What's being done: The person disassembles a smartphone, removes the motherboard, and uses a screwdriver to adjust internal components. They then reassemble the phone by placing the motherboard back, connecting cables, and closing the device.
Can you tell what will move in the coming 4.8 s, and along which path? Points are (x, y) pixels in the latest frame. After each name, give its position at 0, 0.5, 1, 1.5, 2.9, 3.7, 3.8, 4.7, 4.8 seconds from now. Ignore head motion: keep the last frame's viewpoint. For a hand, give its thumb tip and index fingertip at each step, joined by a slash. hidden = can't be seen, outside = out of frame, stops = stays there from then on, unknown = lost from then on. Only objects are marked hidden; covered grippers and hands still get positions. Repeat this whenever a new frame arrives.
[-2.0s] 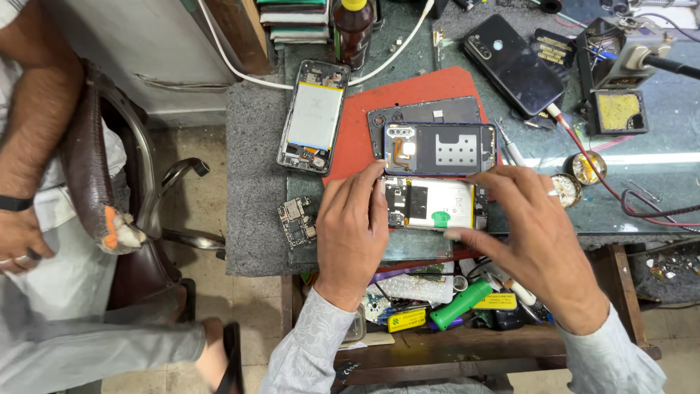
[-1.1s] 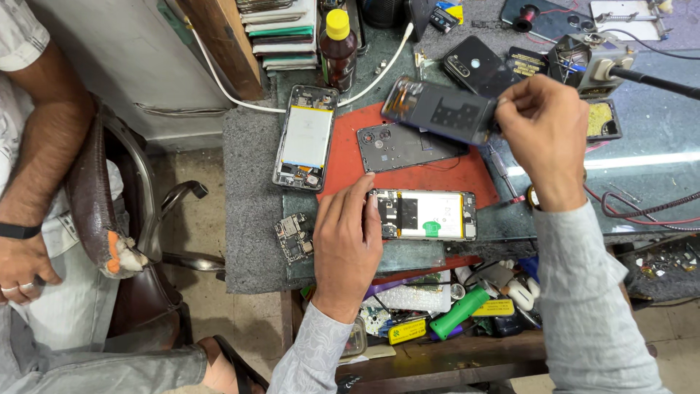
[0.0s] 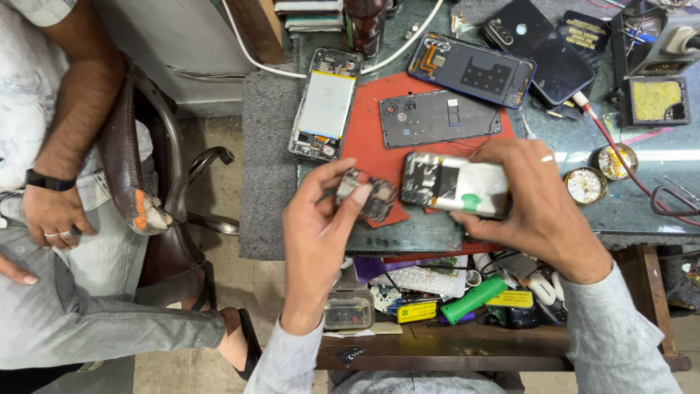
opened phone with green battery sticker: (459, 186) (478, 157) stops
small phone motherboard: (367, 195) (449, 121) (480, 119) (472, 136) (487, 164) (482, 176) (478, 176) (469, 179) (467, 180)
left hand: (363, 189)/(352, 159) (464, 50)/(451, 14) (518, 22)/outside (496, 40)/(489, 2) (517, 100)/(513, 55) (497, 128)/(495, 83) (496, 132)/(494, 85) (478, 139)/(469, 86) (474, 138)/(465, 86)
right hand: (461, 214)/(479, 158) (492, 90)/(525, 11) (542, 50)/outside (523, 68)/(558, 0) (558, 118)/(558, 75) (531, 135)/(543, 105) (535, 140)/(540, 102) (534, 139)/(528, 102) (526, 140)/(521, 103)

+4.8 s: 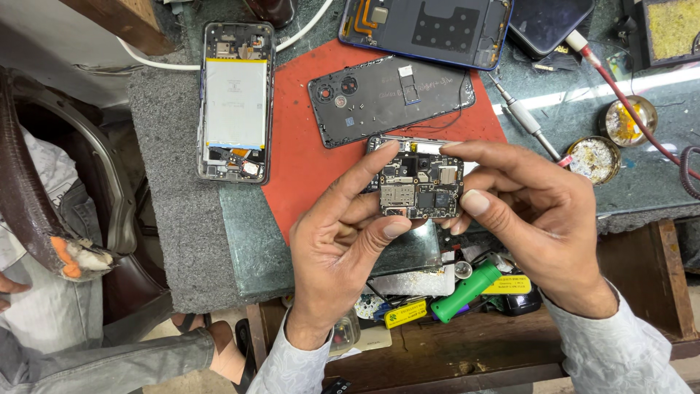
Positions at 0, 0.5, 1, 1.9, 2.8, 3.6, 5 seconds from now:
opened phone with green battery sticker: (435, 150) (435, 150) (435, 150) (435, 150) (435, 150) (365, 234) (372, 194)
small phone motherboard: (421, 186) (415, 186) (411, 188) (397, 185) (394, 189) (147, 148) (282, 125)
left hand: (403, 221)/(385, 147) (393, 215)/(376, 145) (384, 217)/(368, 147) (357, 219)/(345, 148) (329, 284)/(320, 201) (2, 325)/(17, 268) (255, 200)/(218, 169)
right hand: (466, 199)/(455, 150) (453, 197)/(444, 149) (447, 199)/(438, 151) (422, 200)/(412, 154) (403, 260)/(390, 195) (378, 261)/(385, 240) (393, 199)/(396, 186)

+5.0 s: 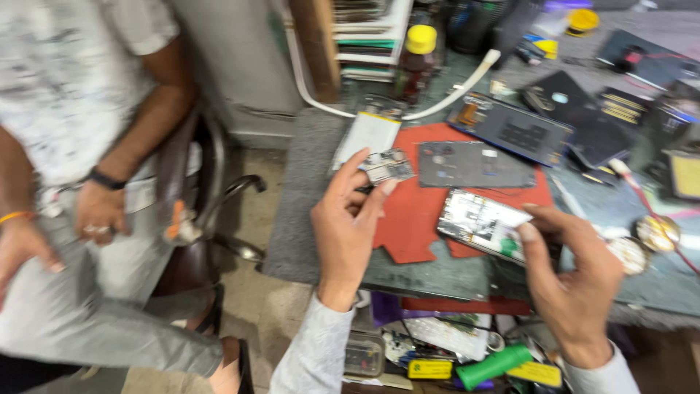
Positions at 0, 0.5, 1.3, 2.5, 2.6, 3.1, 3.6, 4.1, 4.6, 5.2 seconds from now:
opened phone with green battery sticker: (489, 227) (504, 221) (499, 217) (503, 231) (504, 227) (464, 194) (469, 160) (441, 138) (409, 146) (391, 140)
small phone motherboard: (386, 166) (362, 159) (347, 140) stops
silver screwdriver with red cap: (571, 202) (571, 202) (571, 202) (571, 202) (571, 202) (571, 202) (553, 169) (538, 152) (464, 151) (439, 139)
left hand: (391, 185)/(367, 151) (399, 171)/(369, 143) (348, 149)/(318, 114) (486, 226)/(443, 159) (465, 209)/(435, 149) (417, 179)/(421, 142) (465, 187)/(437, 118) (426, 160)/(409, 96) (403, 175)/(388, 98) (388, 170)/(368, 93)
right hand: (527, 225)/(533, 213) (526, 222)/(538, 207) (495, 242)/(522, 186) (498, 270)/(539, 201) (498, 266)/(531, 196) (467, 231)/(471, 162) (549, 152)/(563, 126) (533, 113)/(521, 96) (436, 129)/(399, 106) (418, 120)/(381, 105)

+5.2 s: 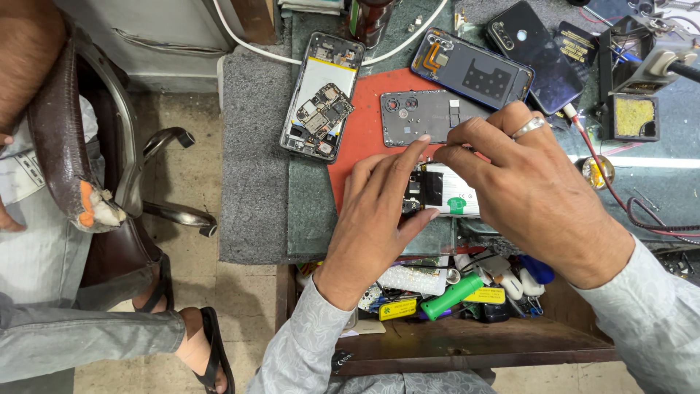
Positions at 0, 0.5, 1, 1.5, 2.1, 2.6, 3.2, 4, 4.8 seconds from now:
opened phone with green battery sticker: (446, 190) (436, 188) (427, 191) (426, 203) (428, 208) (429, 205) (430, 201) (446, 196) (450, 199)
silver screwdriver with red cap: (459, 151) (457, 163) hidden hidden hidden hidden hidden (440, 176) (427, 189)
left hand: (437, 216)/(422, 139) (429, 214)/(413, 136) (424, 219)/(412, 140) (422, 230)/(406, 155) (421, 233)/(408, 163) (430, 230)/(414, 163) (431, 227)/(415, 159) (412, 192)/(409, 182) (425, 196)/(421, 187)
right hand: (482, 174)/(438, 152) (479, 192)/(438, 172) (461, 199)/(431, 169) (453, 205)/(425, 165) (457, 210)/(417, 178) (465, 206)/(433, 175) (466, 209)/(429, 178) (484, 195)/(462, 178) (468, 209)/(455, 192)

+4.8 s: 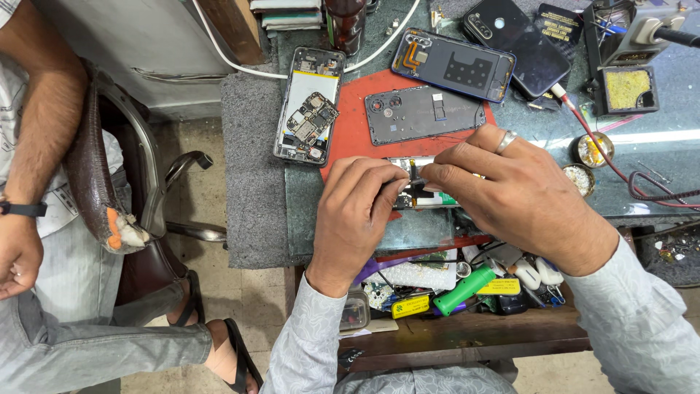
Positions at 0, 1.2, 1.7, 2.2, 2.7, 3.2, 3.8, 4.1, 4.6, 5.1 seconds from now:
opened phone with green battery sticker: (434, 184) (498, 176) (436, 184) (427, 183) stops
silver screwdriver with red cap: (427, 182) (595, 148) (425, 141) (401, 137) (399, 134) (398, 130) (399, 134) (400, 135) (401, 138) (408, 143)
left hand: (405, 183)/(399, 173) (457, 94)/(462, 80) (369, 181)/(394, 149) (359, 181)/(380, 149) (359, 182)/(380, 152) (334, 167)/(337, 134) (343, 157)/(318, 121) (347, 161)/(317, 116) (346, 174)/(314, 124) (401, 173)/(400, 147)
right hand: (449, 191)/(432, 174) (572, 160)/(609, 128) (428, 153)/(413, 107) (410, 145)/(389, 100) (388, 149)/(387, 109) (405, 127)/(396, 97) (402, 131)/(397, 88) (407, 136)/(396, 98) (416, 149)/(387, 118) (411, 157)/(392, 118)

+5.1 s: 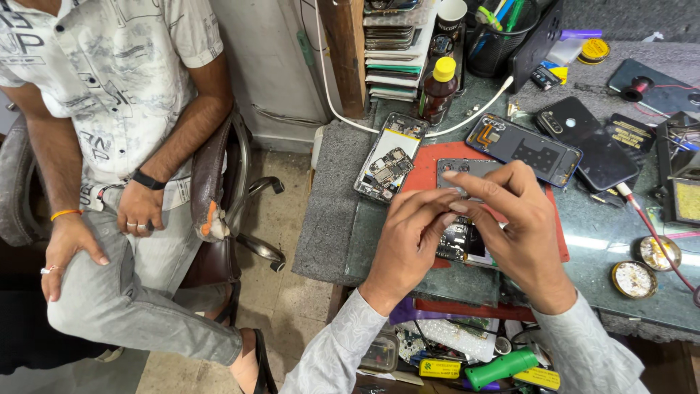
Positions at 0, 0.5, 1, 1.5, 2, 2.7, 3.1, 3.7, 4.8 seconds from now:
silver screwdriver with red cap: (464, 194) (458, 200) (458, 203) hidden hidden (455, 204) (456, 201) (477, 194) (440, 206)
left hand: (453, 218)/(456, 196) (403, 197)/(385, 162) (402, 201)/(380, 166) (425, 211)/(423, 177) (453, 215)/(442, 202) (443, 217)/(450, 194) (445, 214)/(448, 204) (438, 221)/(442, 204) (406, 196)/(402, 200)
right hand: (464, 206)/(454, 171) (465, 200)/(453, 167) (471, 201)/(455, 170) (454, 204)/(443, 177) (455, 208)/(445, 177) (466, 202)/(449, 168) (461, 202)/(448, 176) (470, 205)/(489, 161) (429, 219)/(438, 182)

